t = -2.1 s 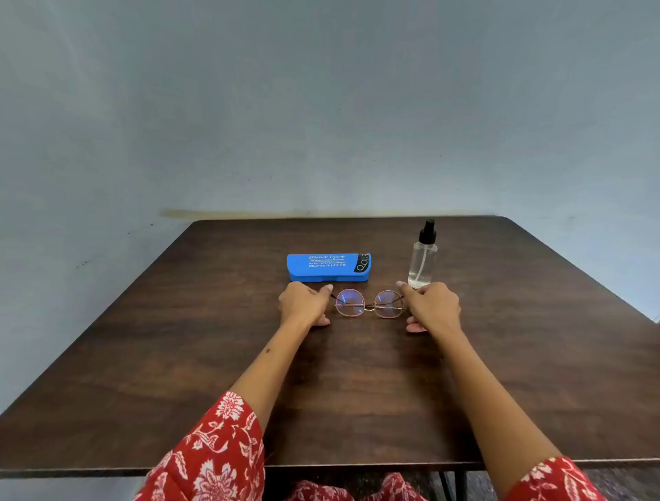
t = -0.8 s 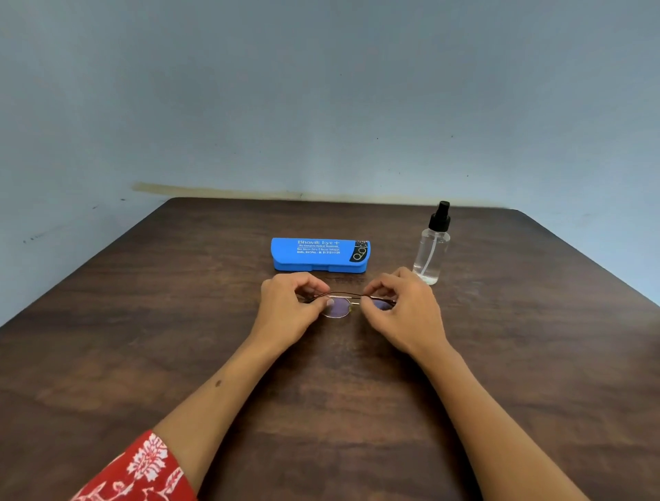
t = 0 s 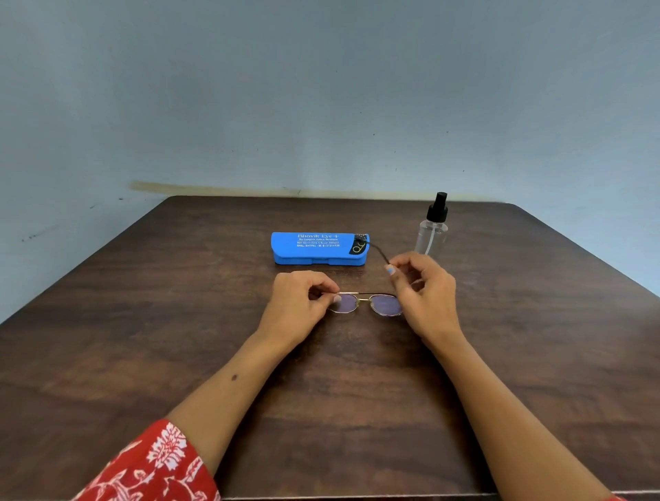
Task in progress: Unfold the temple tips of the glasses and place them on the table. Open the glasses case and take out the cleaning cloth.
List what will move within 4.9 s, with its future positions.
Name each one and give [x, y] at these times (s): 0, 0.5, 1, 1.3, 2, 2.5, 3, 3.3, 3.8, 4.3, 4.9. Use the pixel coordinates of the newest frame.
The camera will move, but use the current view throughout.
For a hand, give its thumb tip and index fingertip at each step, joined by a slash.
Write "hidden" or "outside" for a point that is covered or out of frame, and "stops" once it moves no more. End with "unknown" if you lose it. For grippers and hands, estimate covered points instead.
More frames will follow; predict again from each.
metal-framed eyeglasses: [364, 301] [375, 299] [375, 299] [385, 298] [394, 300] stops
blue glasses case: [320, 248] [320, 248] [320, 248] [320, 248] [320, 248] [320, 248] [320, 248] [320, 248] [298, 255] stops
left hand: [340, 294]/[342, 288] [342, 301]/[344, 301] [339, 282]/[339, 282] [347, 280]/[345, 279] [355, 288]/[354, 284] [322, 266]/[318, 257] [286, 277]/[258, 241] [297, 276]/[260, 234] [281, 275]/[250, 230] [276, 273]/[258, 238] [277, 274]/[257, 232]
right hand: [390, 268]/[387, 270] [430, 259]/[426, 260] [432, 259]/[427, 259] [444, 256]/[436, 259] [448, 263]/[452, 258] [475, 248]/[504, 233] [280, 269]/[272, 227] [301, 268]/[320, 220] [296, 256]/[294, 226] [286, 258]/[283, 240] [286, 224]/[287, 221]

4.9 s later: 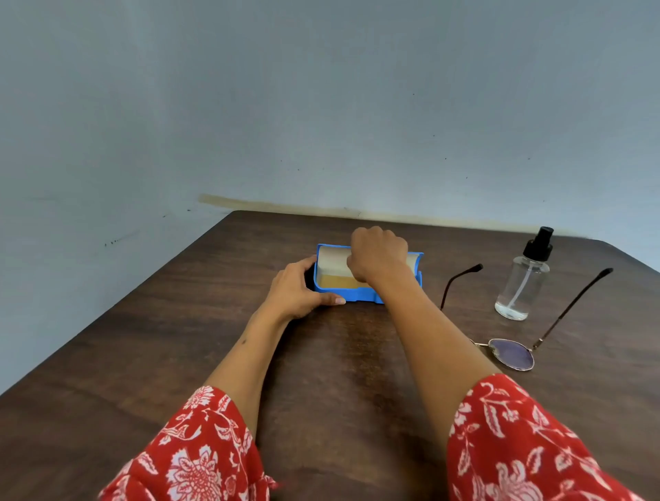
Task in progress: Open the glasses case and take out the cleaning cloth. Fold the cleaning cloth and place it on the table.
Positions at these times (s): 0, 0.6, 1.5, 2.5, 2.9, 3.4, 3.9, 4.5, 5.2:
yellow cleaning cloth: [346, 282] [346, 282] [346, 282] [357, 275] [351, 275] [384, 353] hidden outside hidden
left hand: [345, 301]/[324, 254] [342, 298]/[323, 254] [345, 298]/[321, 252] [346, 298]/[323, 253] [343, 304]/[296, 244] [375, 303]/[361, 244] [449, 390]/[454, 382] [414, 371]/[434, 370] [407, 364]/[439, 385]
right hand: [359, 249]/[359, 245] [371, 241]/[377, 227] [398, 283]/[396, 276] [382, 264]/[383, 269] [373, 259]/[374, 257] [387, 274]/[388, 269] [418, 326]/[431, 326] [460, 306]/[468, 329] [424, 384]/[437, 363]

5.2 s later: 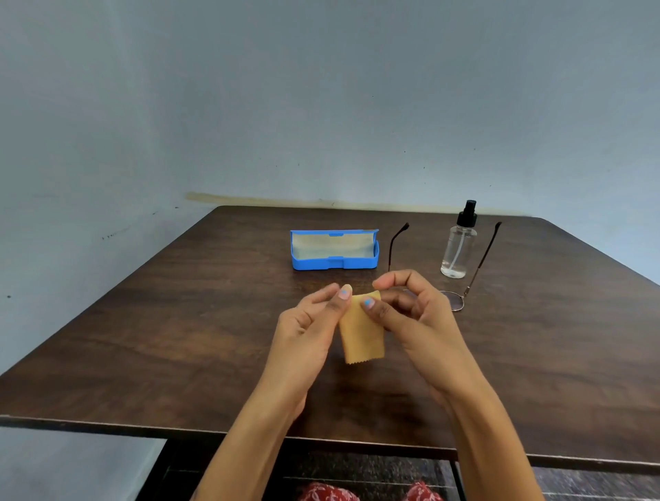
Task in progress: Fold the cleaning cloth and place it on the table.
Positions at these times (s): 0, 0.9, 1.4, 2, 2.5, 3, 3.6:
yellow cleaning cloth: [362, 327] [365, 323] [359, 321] [362, 318] [364, 324] [367, 330] [366, 353]
left hand: [349, 288]/[371, 300] [358, 306]/[362, 291] [357, 309]/[353, 288] [353, 326]/[353, 295] [350, 296]/[356, 302] [360, 329]/[353, 319] [361, 343]/[365, 326]
right hand: [362, 302]/[371, 287] [365, 296]/[382, 276] [363, 304]/[377, 275] [362, 319]/[359, 301] [375, 322]/[368, 324] [366, 330]/[374, 307] [374, 346]/[363, 337]

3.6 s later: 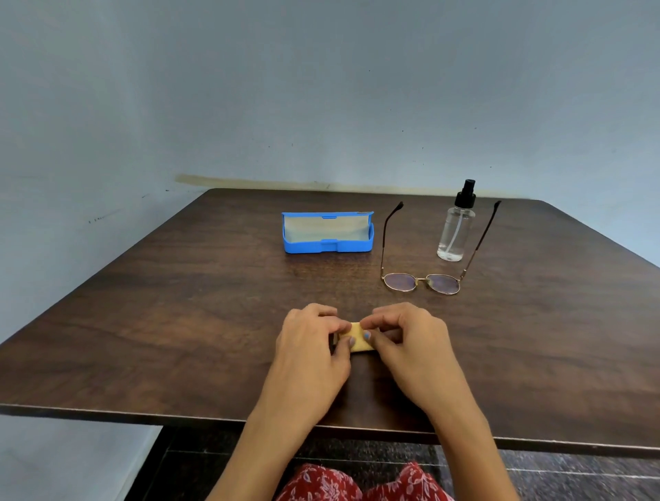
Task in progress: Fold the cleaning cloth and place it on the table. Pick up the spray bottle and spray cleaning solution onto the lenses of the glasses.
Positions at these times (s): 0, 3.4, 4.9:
metal-framed eyeglasses: [422, 279] [431, 281] [389, 229]
clear spray bottle with black nozzle: [458, 222] [458, 257] [413, 234]
left hand: [352, 326]/[357, 309] [415, 256]/[420, 278] [355, 236]/[355, 228]
right hand: [366, 329]/[355, 321] [428, 267]/[451, 255] [389, 237]/[418, 173]

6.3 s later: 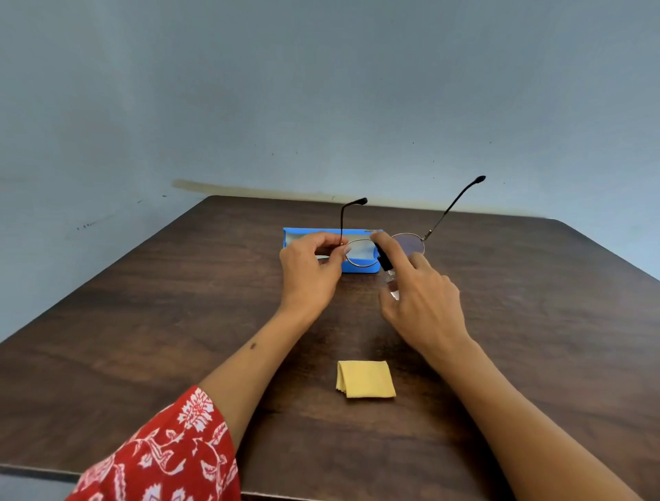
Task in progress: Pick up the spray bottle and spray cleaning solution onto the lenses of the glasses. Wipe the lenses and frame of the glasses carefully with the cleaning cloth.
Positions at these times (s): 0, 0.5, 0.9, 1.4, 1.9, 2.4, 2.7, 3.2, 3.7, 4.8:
metal-framed eyeglasses: [384, 244] [384, 244] [380, 242] [377, 241] [375, 243] [383, 251] [384, 252] [378, 255] [380, 259] [387, 258]
yellow cleaning cloth: [365, 379] [365, 379] [365, 379] [365, 379] [365, 379] [365, 379] [365, 379] [365, 379] [365, 379] [385, 245]
clear spray bottle with black nozzle: [390, 271] [394, 268] [424, 262] [429, 262] [474, 250] [476, 236] [475, 237] [473, 246] stops
left hand: [346, 243]/[348, 236] [345, 240]/[345, 232] [340, 238]/[340, 231] [336, 237]/[335, 227] [336, 239]/[337, 232] [342, 245]/[344, 238] [343, 247]/[344, 239] [339, 250]/[341, 244] [342, 252]/[344, 247] [349, 254]/[352, 249]
right hand: [385, 279]/[375, 225] [391, 276]/[383, 216] [420, 271]/[416, 209] [430, 269]/[425, 219] [453, 260]/[491, 214] [459, 239]/[491, 214] [454, 240]/[487, 219] [488, 256]/[522, 238] [348, 355]/[365, 339] [393, 249]/[385, 241]

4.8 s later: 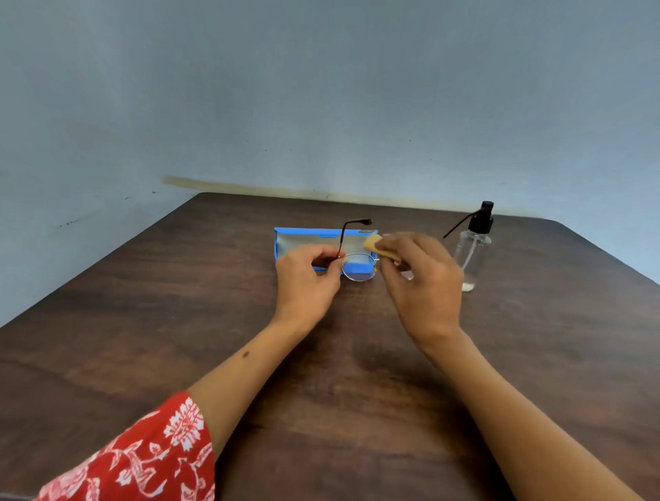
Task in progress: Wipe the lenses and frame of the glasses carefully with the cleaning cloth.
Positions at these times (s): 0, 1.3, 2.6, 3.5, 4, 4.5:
metal-framed eyeglasses: [382, 261] [375, 255] [372, 254] stops
yellow cleaning cloth: [379, 247] [347, 262] [346, 265] [352, 261] [353, 262] [344, 266]
left hand: [341, 257]/[344, 251] [332, 250]/[334, 244] [332, 253]/[335, 247] stops
right hand: [387, 252]/[379, 244] [355, 285]/[348, 269] [351, 289]/[344, 276] [356, 283]/[352, 270] [357, 282]/[354, 266] [346, 290]/[339, 272]

